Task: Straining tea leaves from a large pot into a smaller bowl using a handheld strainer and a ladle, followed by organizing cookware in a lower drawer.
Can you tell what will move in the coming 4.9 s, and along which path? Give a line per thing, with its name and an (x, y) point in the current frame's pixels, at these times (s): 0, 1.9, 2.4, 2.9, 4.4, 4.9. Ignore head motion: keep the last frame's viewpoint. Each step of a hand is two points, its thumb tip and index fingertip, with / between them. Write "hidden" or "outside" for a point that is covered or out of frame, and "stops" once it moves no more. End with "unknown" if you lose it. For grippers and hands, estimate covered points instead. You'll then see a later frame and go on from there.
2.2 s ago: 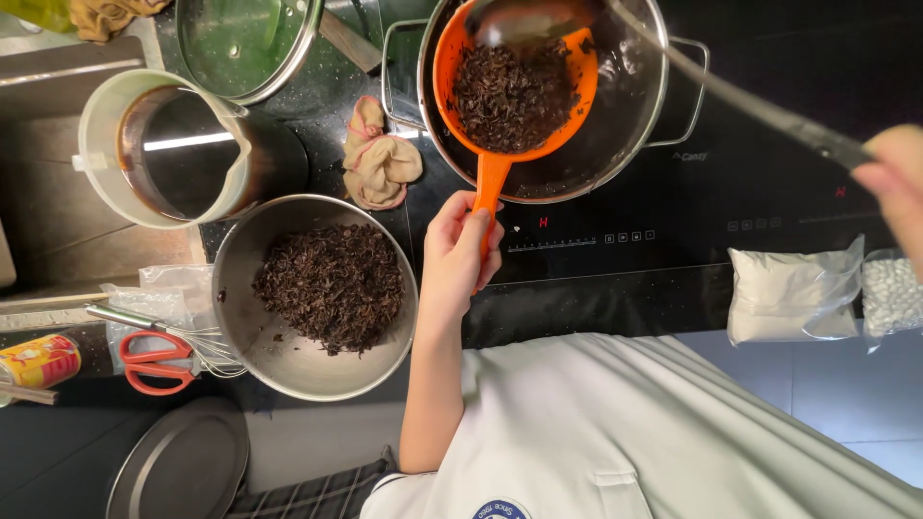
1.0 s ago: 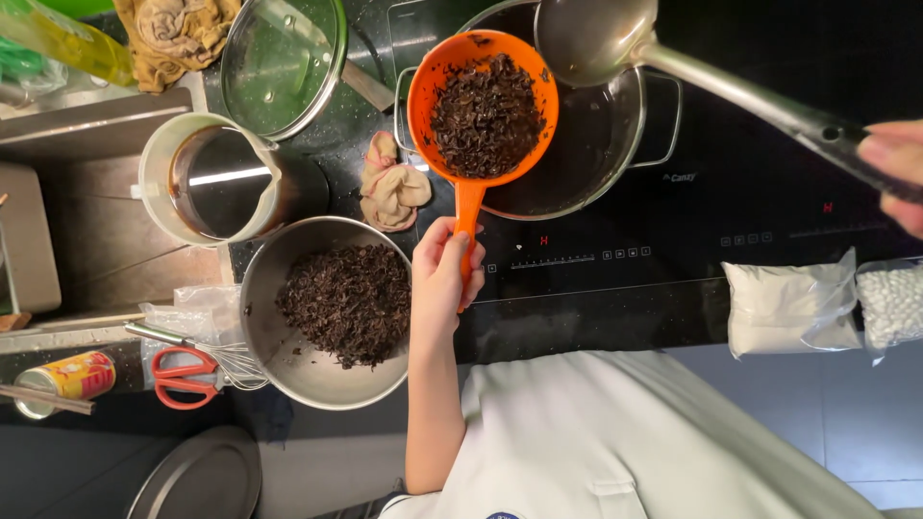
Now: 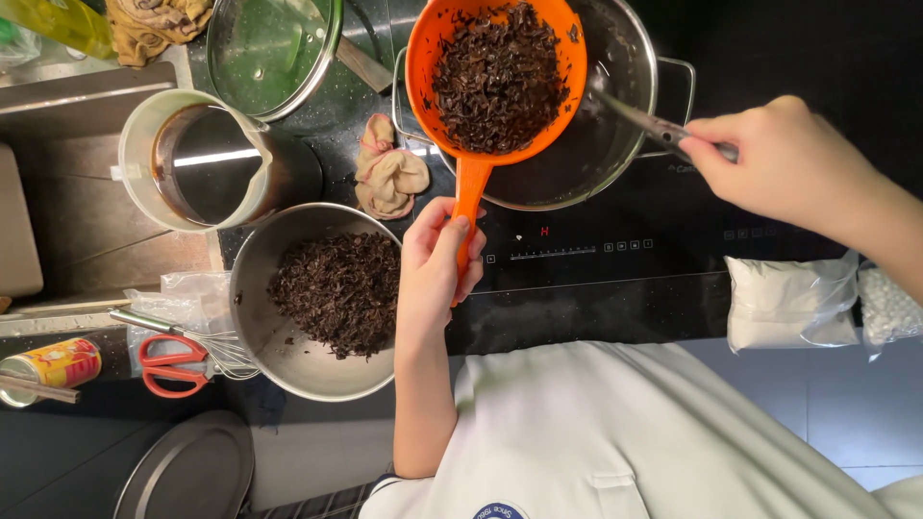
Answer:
orange strainer: (493, 87) (463, 77) (508, 100) (518, 110) (516, 161) (511, 155)
steel ladle: (635, 117) hidden hidden (688, 87) (636, 142) (646, 138)
left hand: (464, 215)/(477, 216) (445, 197)/(459, 194) (482, 210)/(496, 212) (496, 215)/(504, 220) (511, 219)/(518, 217) (505, 212)/(512, 214)

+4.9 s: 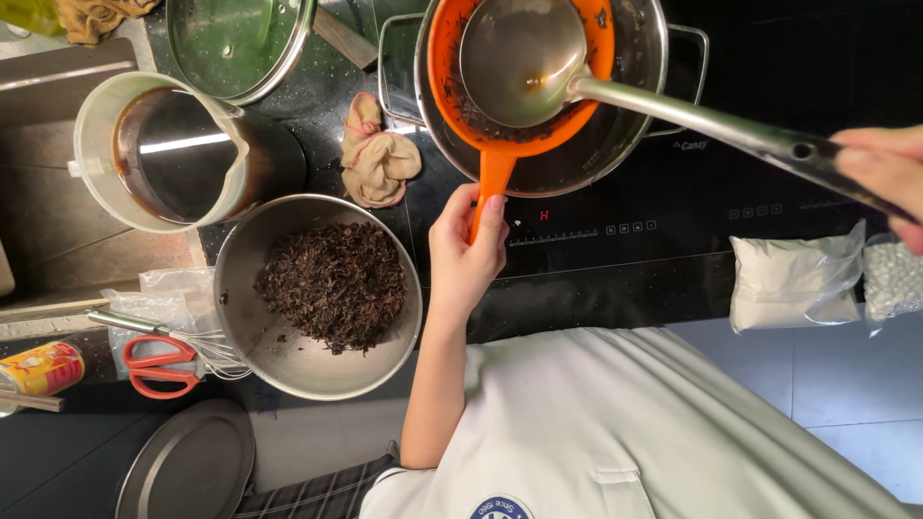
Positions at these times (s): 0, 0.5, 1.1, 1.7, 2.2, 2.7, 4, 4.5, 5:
orange strainer: (505, 137) (499, 130) (524, 144) (537, 121) (527, 125) (497, 103) (490, 120) (486, 73) (487, 75)
steel ladle: (648, 113) (659, 109) (652, 117) (668, 88) hidden hidden (638, 106) (682, 77) (718, 52)
left hand: (499, 198)/(506, 199) (502, 198)/(508, 206) (512, 201)/(518, 206) (520, 204)/(525, 205) (509, 205)/(515, 206) (489, 193)/(497, 201) (492, 194)/(500, 201) (473, 192)/(483, 202) (473, 189)/(482, 201)

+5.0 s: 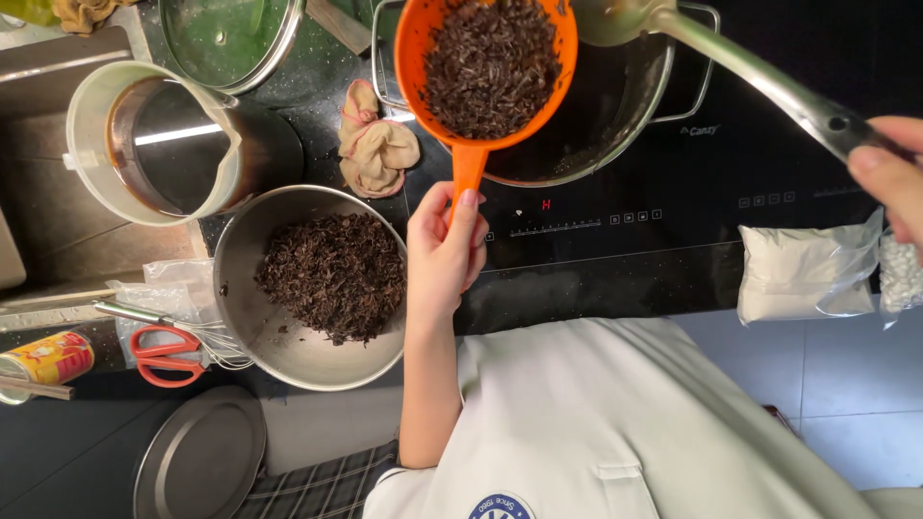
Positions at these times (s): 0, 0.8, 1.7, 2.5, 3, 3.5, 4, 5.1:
orange strainer: (485, 75) (493, 76) (484, 85) (299, 210) (313, 202) (326, 211) (316, 236) (316, 236)
steel ladle: (721, 52) (622, 137) (538, 153) (538, 153) (538, 153) (538, 153) (538, 153) hidden
left hand: (470, 191)/(480, 203) (465, 201)/(475, 213) (462, 204)/(474, 217) (312, 347)/(317, 336) (305, 359)/(278, 339) (311, 357)/(286, 334) (424, 383)/(410, 371) (598, 292)/(596, 254)
right hand: (867, 153)/(862, 139) (682, 191)/(709, 138) (671, 182)/(707, 115) (603, 217)/(610, 175) (473, 298)/(461, 266) (491, 300)/(485, 275) (563, 362)/(547, 340) (672, 273)/(700, 240)

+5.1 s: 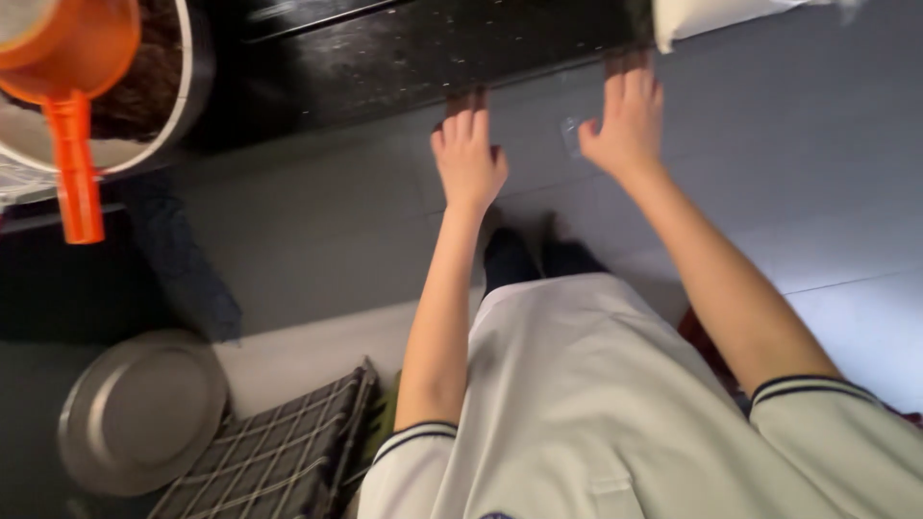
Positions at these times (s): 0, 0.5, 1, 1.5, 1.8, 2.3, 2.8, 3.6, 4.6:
wire rack drawer with white front: hidden (550, 195) (535, 246) (532, 274) (527, 262) (546, 274) stops
small steel pot: hidden hidden (575, 159) (575, 159) (575, 159) (563, 95) (632, 150) (731, 230) (748, 195)
wok pan with black loop handles: hidden hidden (571, 166) (571, 166) (571, 166) (571, 166) (571, 166) (577, 140) (560, 194)
left hand: (495, 153)/(481, 96) (473, 264)/(470, 249) (453, 341)/(442, 326) (435, 335)/(431, 338) (433, 308)/(427, 323) (451, 270)/(442, 273) (506, 196)/(502, 193) (525, 183)/(510, 183) (464, 245)/(463, 239)
right hand: (589, 126)/(614, 69) (604, 242)/(593, 228) (583, 317)/(567, 297) (564, 335)/(562, 312) (576, 255)/(567, 250) (573, 115)/(572, 120) (657, 175)/(654, 187) (728, 276)/(718, 285) (756, 235)/(751, 241)

